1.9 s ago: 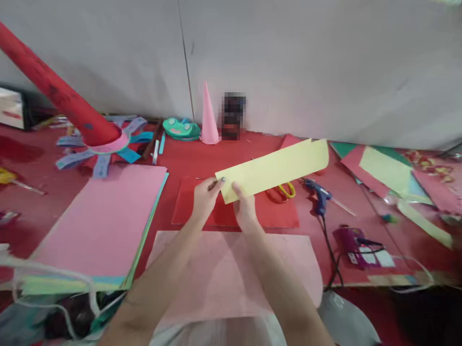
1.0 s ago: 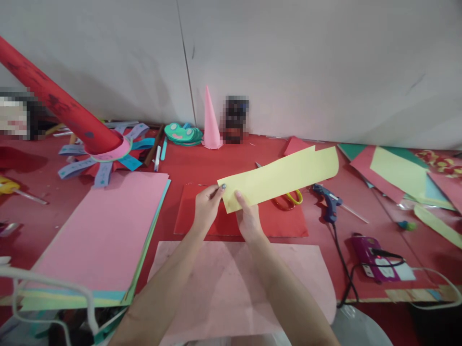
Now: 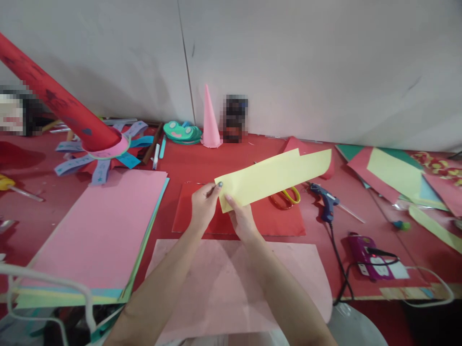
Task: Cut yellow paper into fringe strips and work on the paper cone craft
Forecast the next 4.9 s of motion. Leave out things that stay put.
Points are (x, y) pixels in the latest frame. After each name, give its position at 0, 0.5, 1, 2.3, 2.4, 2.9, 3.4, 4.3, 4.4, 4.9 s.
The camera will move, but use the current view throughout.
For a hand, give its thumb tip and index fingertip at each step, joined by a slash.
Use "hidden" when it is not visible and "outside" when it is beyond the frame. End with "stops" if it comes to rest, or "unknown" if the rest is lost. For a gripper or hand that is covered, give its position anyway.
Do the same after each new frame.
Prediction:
yellow paper strips: (273, 177) (273, 172) (271, 167) (267, 175) (269, 176) (257, 178) (259, 170) (251, 171) stops
left hand: (221, 183)/(216, 198) (215, 180)/(210, 195) (212, 179)/(206, 194) (207, 181)/(207, 194) (207, 181)/(207, 194) (205, 181)/(205, 193) (204, 180)/(204, 193) (198, 178)/(197, 192) stops
right hand: (227, 195)/(230, 181) (218, 201)/(220, 195) (216, 202)/(218, 200) (211, 206)/(211, 203) (212, 205)/(211, 202) (214, 202)/(215, 205) (226, 195)/(229, 196) (268, 181)/(269, 188) (270, 181)/(272, 187) (288, 180)/(288, 185)

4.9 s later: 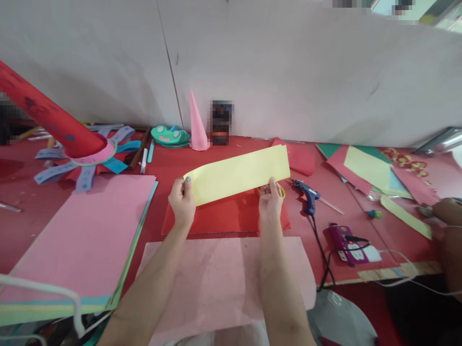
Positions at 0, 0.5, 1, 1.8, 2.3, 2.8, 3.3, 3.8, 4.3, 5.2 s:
yellow paper strips: (238, 174) (234, 177) (236, 178) (256, 168) (225, 185) (228, 187) (237, 167) (231, 180) (230, 183) (235, 179)
left hand: (187, 179)/(185, 194) (186, 176)/(181, 191) (187, 178)/(185, 192) (174, 176)/(178, 170) (214, 192)/(215, 184) (214, 195)/(215, 189) (218, 191)/(218, 192) (218, 192)/(214, 196) (218, 191)/(217, 195) (220, 190)/(217, 193)
right hand: (272, 179)/(273, 183) (265, 178)/(265, 177) (266, 178)/(268, 178) (255, 183)/(260, 178) (246, 187)/(244, 177) (232, 190)/(235, 191) (239, 185)/(238, 182) (235, 186)/(234, 188) (235, 186)/(234, 185) (232, 186)/(233, 184)

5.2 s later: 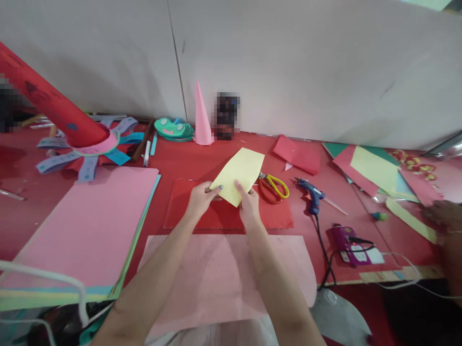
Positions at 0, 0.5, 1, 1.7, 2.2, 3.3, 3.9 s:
yellow paper strips: (239, 175) (239, 174) (240, 170) (239, 172) (234, 170) (228, 169) (232, 172)
left hand: (224, 185)/(221, 189) (224, 186)/(221, 188) (224, 186)/(220, 189) (224, 185)/(220, 190) (218, 183)/(214, 189) stops
right hand: (236, 182)/(237, 180) (236, 181)/(236, 181) (237, 182)/(235, 181) (236, 182)/(236, 180) (223, 188)/(224, 188) (229, 185)/(228, 197) (232, 184)/(231, 188)

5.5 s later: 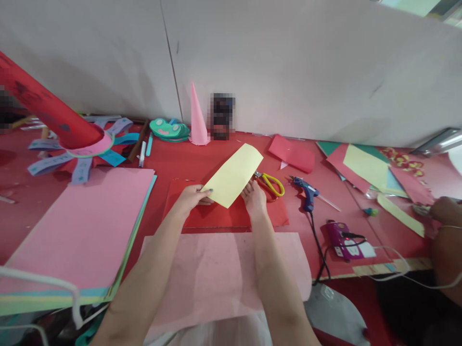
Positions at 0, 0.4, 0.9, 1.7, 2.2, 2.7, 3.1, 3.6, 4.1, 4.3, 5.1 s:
yellow paper strips: (233, 176) (223, 164) (225, 164) (225, 167) (219, 167) (233, 176) (233, 178) stops
left hand: (212, 191)/(212, 192) (210, 182)/(204, 190) (212, 183)/(204, 193) (212, 182)/(209, 188) (210, 181)/(207, 184) (217, 188)/(214, 189) (215, 190)/(213, 190) stops
right hand: (252, 180)/(246, 179) (224, 184)/(223, 183) (223, 185)/(223, 184) (221, 189)/(222, 190) (231, 181)/(234, 195) (237, 177)/(238, 193) (230, 182)/(232, 194) (237, 177)/(237, 197) (244, 177)/(244, 191) (247, 178)/(250, 192) (232, 183)/(232, 181)

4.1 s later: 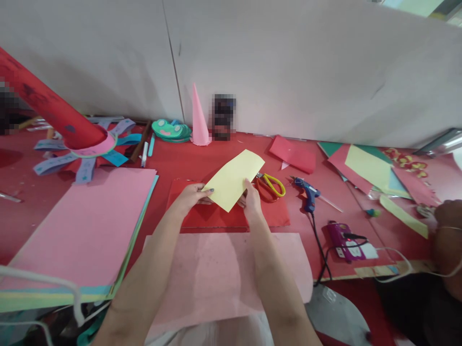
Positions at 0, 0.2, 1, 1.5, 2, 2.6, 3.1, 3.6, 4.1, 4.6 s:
yellow paper strips: (234, 179) (235, 180) (237, 179) (233, 173) (234, 173) (240, 171) (241, 171) (238, 172) (245, 177) (246, 174)
left hand: (215, 191)/(214, 191) (215, 191)/(214, 192) (215, 191)/(214, 191) (217, 188)/(213, 191) (216, 180)/(222, 185) (238, 194)/(229, 206) (238, 196)/(227, 213) (234, 192)/(225, 210) (230, 193)/(219, 206) (229, 192)/(225, 201)
right hand: (245, 177)/(244, 191) (248, 178)/(250, 192) (233, 183)/(233, 181) (228, 184)/(225, 184) (229, 182)/(225, 182) (234, 179)/(231, 196) (235, 180)/(234, 195) (234, 180)/(228, 193) (258, 176)/(249, 174) (255, 176)/(251, 171)

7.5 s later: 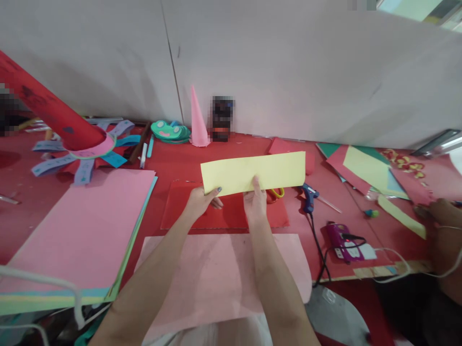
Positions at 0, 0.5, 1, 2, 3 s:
yellow paper strips: (253, 173) (252, 172) (249, 172) (236, 168) (239, 162)
left hand: (221, 187)/(220, 199) (218, 185)/(210, 208) (211, 183)/(199, 207) (200, 177)/(196, 201) (186, 169)/(190, 169)
right hand: (256, 177)/(255, 172) (248, 179)/(245, 172) unknown

